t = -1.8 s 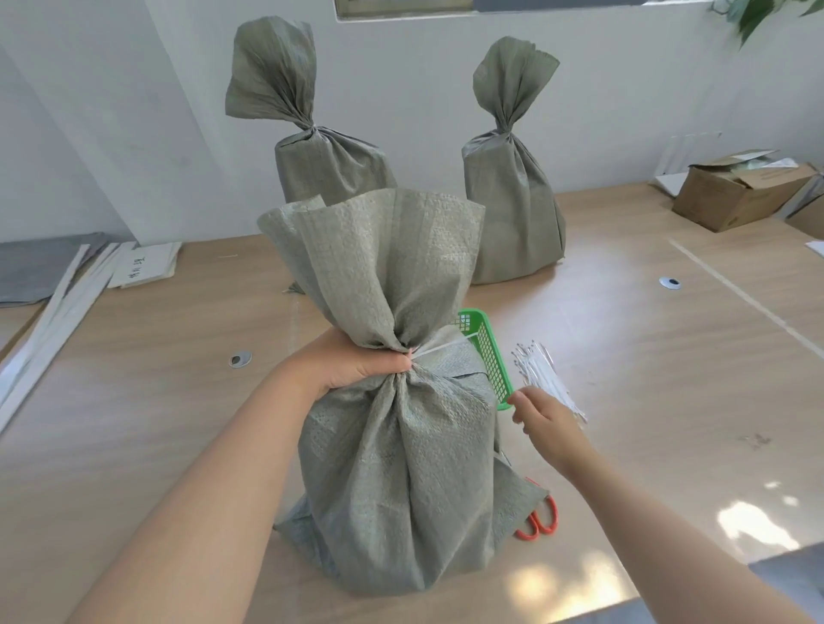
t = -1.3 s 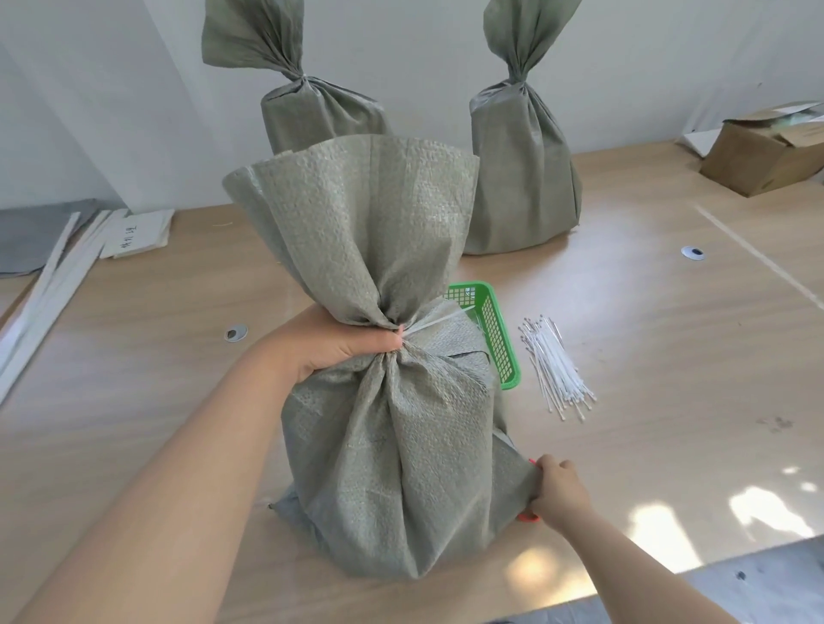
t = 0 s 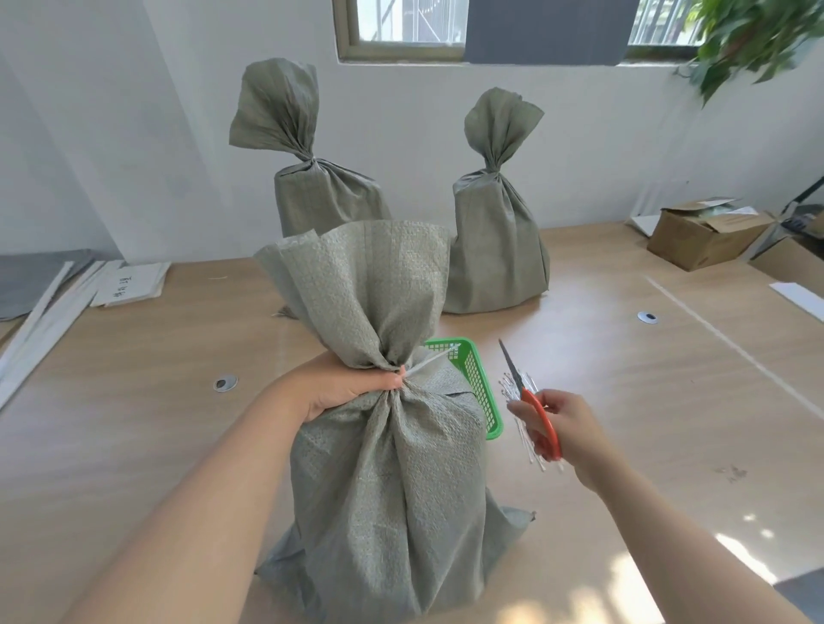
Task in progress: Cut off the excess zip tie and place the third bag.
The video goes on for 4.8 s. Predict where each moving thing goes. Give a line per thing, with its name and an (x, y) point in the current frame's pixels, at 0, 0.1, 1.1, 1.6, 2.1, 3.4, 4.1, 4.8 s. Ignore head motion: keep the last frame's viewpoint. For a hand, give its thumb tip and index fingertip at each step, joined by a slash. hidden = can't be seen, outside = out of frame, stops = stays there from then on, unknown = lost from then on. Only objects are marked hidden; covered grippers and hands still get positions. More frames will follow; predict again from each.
gray-green woven sack: (389, 440) (385, 437) (377, 423) (379, 423) (382, 424) (373, 419) (388, 422) (388, 429)
red-handled scissors: (530, 401) (527, 387) (433, 413) (438, 414) (437, 414) (538, 495) (528, 514) (528, 513)
white zip tie: (408, 372) (405, 368) (401, 350) (402, 350) (405, 352) (377, 351) (391, 364) (391, 371)
left hand: (407, 385)/(405, 368) (407, 381)/(402, 365) (397, 360)/(390, 346) (399, 361)/(394, 347) (401, 361)/(395, 347) (382, 363)/(373, 339) (399, 376)/(395, 351) (397, 382)/(395, 355)
right hand: (508, 410)/(527, 423) (500, 383)/(520, 404) (402, 387)/(429, 427) (404, 392)/(431, 430) (407, 397)/(435, 432) (532, 496)/(553, 514) (537, 532)/(544, 525) (524, 491)/(534, 478)

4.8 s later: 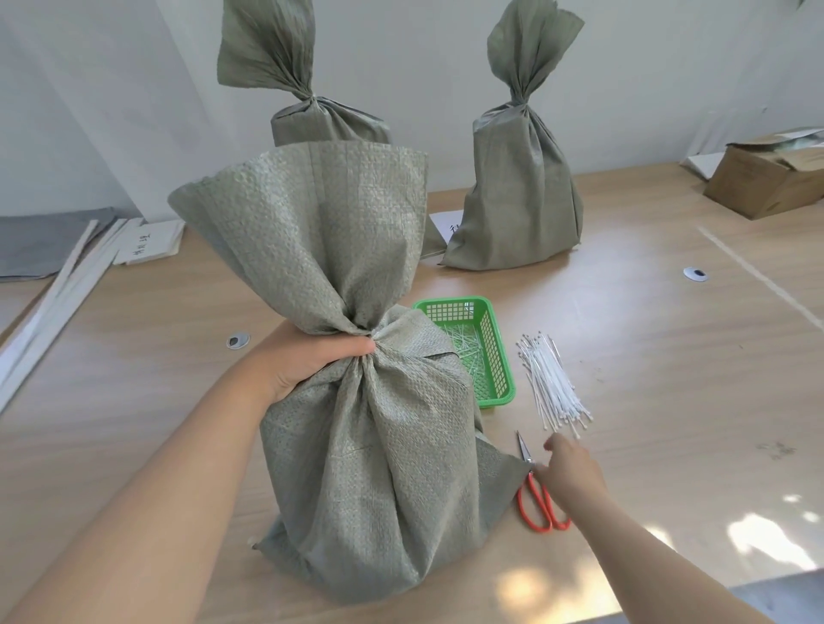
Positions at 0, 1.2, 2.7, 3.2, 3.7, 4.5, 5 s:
gray-green woven sack: (368, 401) (357, 423) (507, 289) (650, 215) (796, 193) outside outside
white zip tie: (373, 337) (365, 348) (511, 185) (673, 112) (819, 100) outside outside
left hand: (376, 351)/(382, 319) (306, 465)/(277, 356) (446, 326)/(403, 270) (589, 243)/(543, 190) (724, 223)/(695, 177) (821, 195)/(800, 157) outside
right hand: (533, 462)/(545, 448) (410, 434)/(434, 350) (585, 361)/(575, 311) (721, 280)/(713, 240) outside outside outside

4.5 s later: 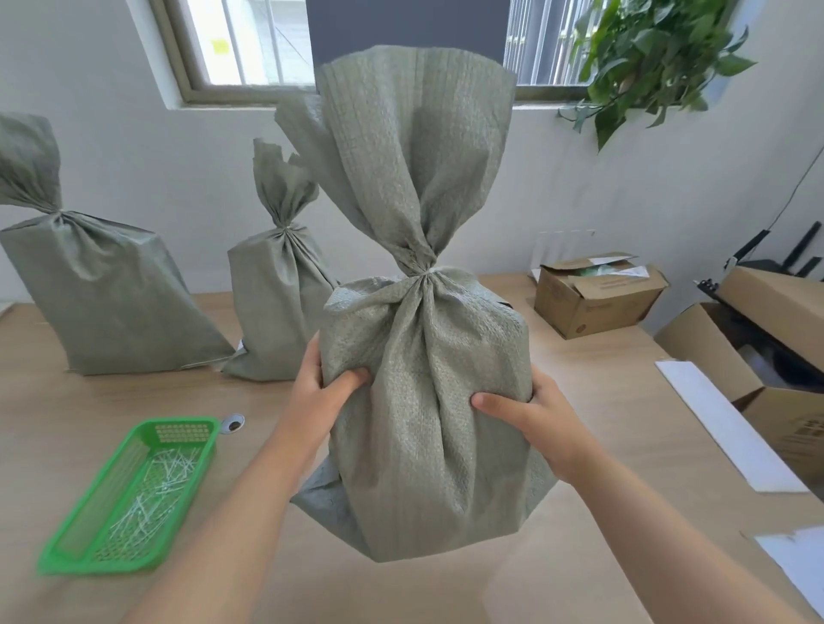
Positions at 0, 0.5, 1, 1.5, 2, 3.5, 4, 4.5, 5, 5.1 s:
gray-green woven sack: (425, 350) (533, 315) (521, 271) (479, 257) (466, 257) (479, 265) (484, 269) (482, 268) (483, 258) (483, 268)
white zip tie: (426, 272) (532, 262) (523, 230) (478, 223) (465, 226) (483, 240) (488, 249) (487, 246) (489, 238) (488, 246)
left hand: (366, 370)/(350, 329) (488, 342)/(480, 315) (486, 294)/(470, 273) (448, 277)/(435, 256) (437, 276)/(429, 259) (454, 271)/(433, 268) (452, 246)/(440, 238) (443, 264)/(445, 241) (445, 255)/(443, 228) (446, 259)/(442, 232)
right hand: (473, 403)/(480, 367) (580, 355)/(576, 329) (559, 303)/(559, 277) (508, 286)/(511, 261) (491, 281)/(496, 257) (507, 272)/(509, 257) (510, 279)/(511, 248) (507, 268)/(513, 246) (507, 264)/(515, 238) (505, 270)/(513, 245)

